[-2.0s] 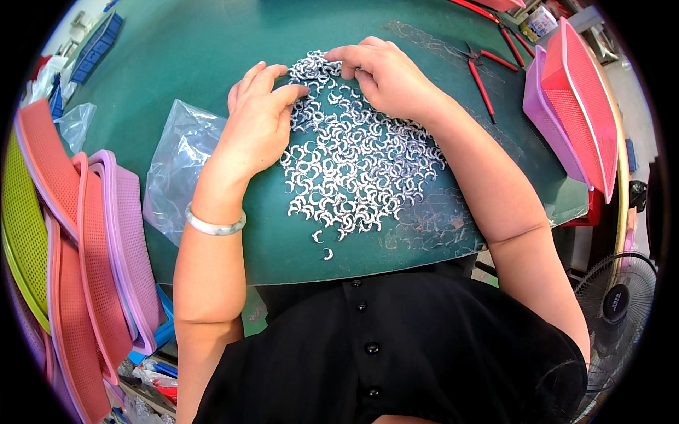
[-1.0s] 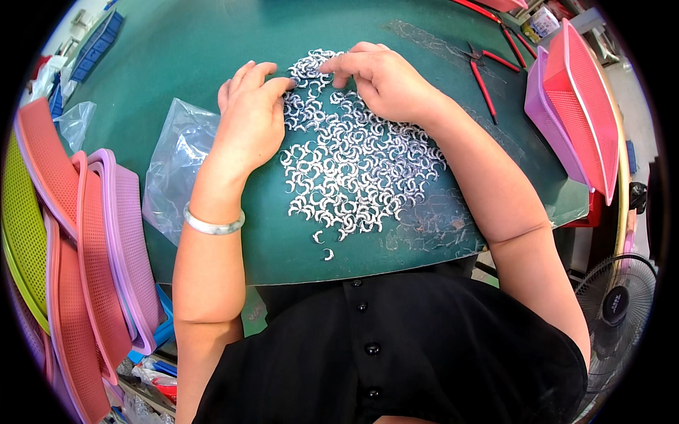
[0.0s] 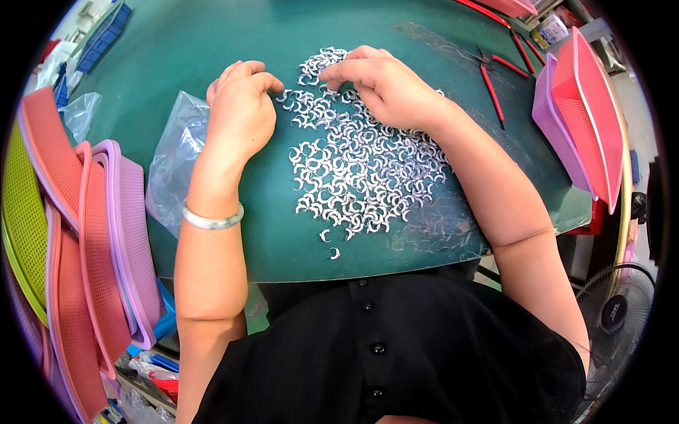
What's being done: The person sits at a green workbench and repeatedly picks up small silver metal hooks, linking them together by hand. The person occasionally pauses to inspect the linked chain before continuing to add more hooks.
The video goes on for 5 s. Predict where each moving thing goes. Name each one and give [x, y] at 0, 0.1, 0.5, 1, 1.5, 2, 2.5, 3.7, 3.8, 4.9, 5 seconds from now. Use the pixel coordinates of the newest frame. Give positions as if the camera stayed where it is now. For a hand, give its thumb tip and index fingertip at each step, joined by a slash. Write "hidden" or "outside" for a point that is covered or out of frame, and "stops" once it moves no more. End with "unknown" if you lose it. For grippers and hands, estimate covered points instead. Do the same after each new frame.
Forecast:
left hand: [255, 89]/[272, 84] [256, 90]/[273, 86] [270, 92]/[291, 80] [270, 90]/[291, 73] [276, 92]/[297, 76] [280, 87]/[302, 72] [271, 84]/[288, 69] [295, 71]/[302, 63] [297, 74]/[303, 65] [285, 68]/[289, 62] [284, 69]/[289, 61]
right hand: [365, 81]/[324, 73] [364, 81]/[324, 73] [362, 74]/[320, 62] [356, 81]/[311, 71] [358, 73]/[317, 60] [357, 74]/[318, 60] [360, 71]/[321, 58] [362, 62]/[331, 47] [361, 63]/[329, 48] [329, 54]/[308, 44] [332, 57]/[308, 43]

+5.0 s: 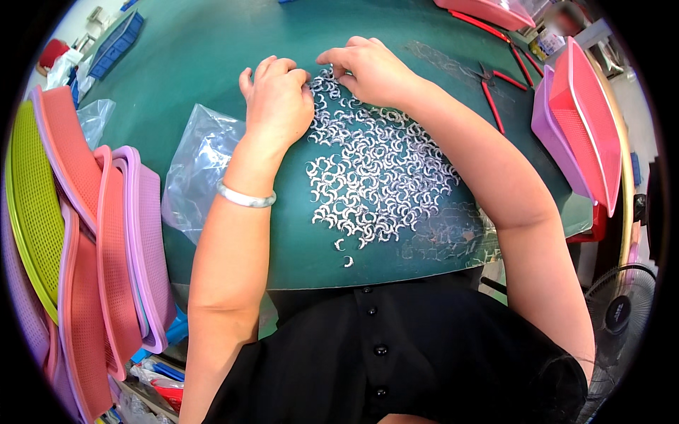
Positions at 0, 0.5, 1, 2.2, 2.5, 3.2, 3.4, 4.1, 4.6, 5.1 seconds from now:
small silver metal hook: hidden hidden [330, 75] [303, 50] [301, 54] [298, 54] [310, 51] [398, 104] stops
left hand: [300, 87]/[304, 79] [303, 87]/[307, 80] [324, 82]/[320, 76] [294, 52]/[304, 57] [295, 56]/[300, 60] [293, 54]/[296, 59] [304, 51]/[308, 54] [391, 109]/[384, 105] [390, 110]/[385, 107] [391, 113]/[388, 109]
right hand: [344, 76]/[322, 62] [339, 75]/[316, 60] [336, 76]/[318, 43] [406, 110]/[395, 78] [412, 105]/[402, 79] [410, 108]/[400, 87] [410, 110]/[401, 87] [410, 112]/[407, 72] stops

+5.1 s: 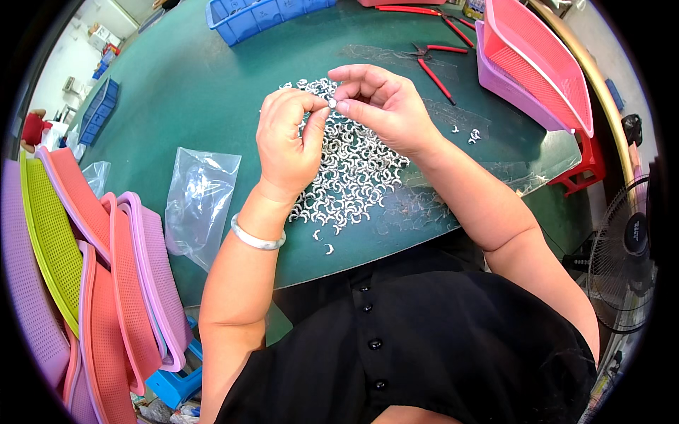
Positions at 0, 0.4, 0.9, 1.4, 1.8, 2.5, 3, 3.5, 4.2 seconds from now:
small silver metal hook: [332, 103] [333, 105] [328, 107] [336, 102] [259, 225] [262, 329] hidden hidden hidden
left hand: [326, 110]/[321, 107] [324, 110]/[322, 104] [325, 113]/[322, 107] [334, 113]/[326, 111] [262, 230]/[256, 233] [256, 330]/[257, 333] [277, 344]/[270, 339] [295, 337]/[292, 336] [310, 320]/[304, 321]
right hand: [340, 104]/[330, 76] [339, 107]/[329, 77] [338, 110]/[326, 79] [349, 107]/[337, 78] [353, 91]/[341, 74] [332, 76]/[320, 64] [321, 73]/[308, 63] [309, 66]/[297, 60] [320, 74]/[307, 65]

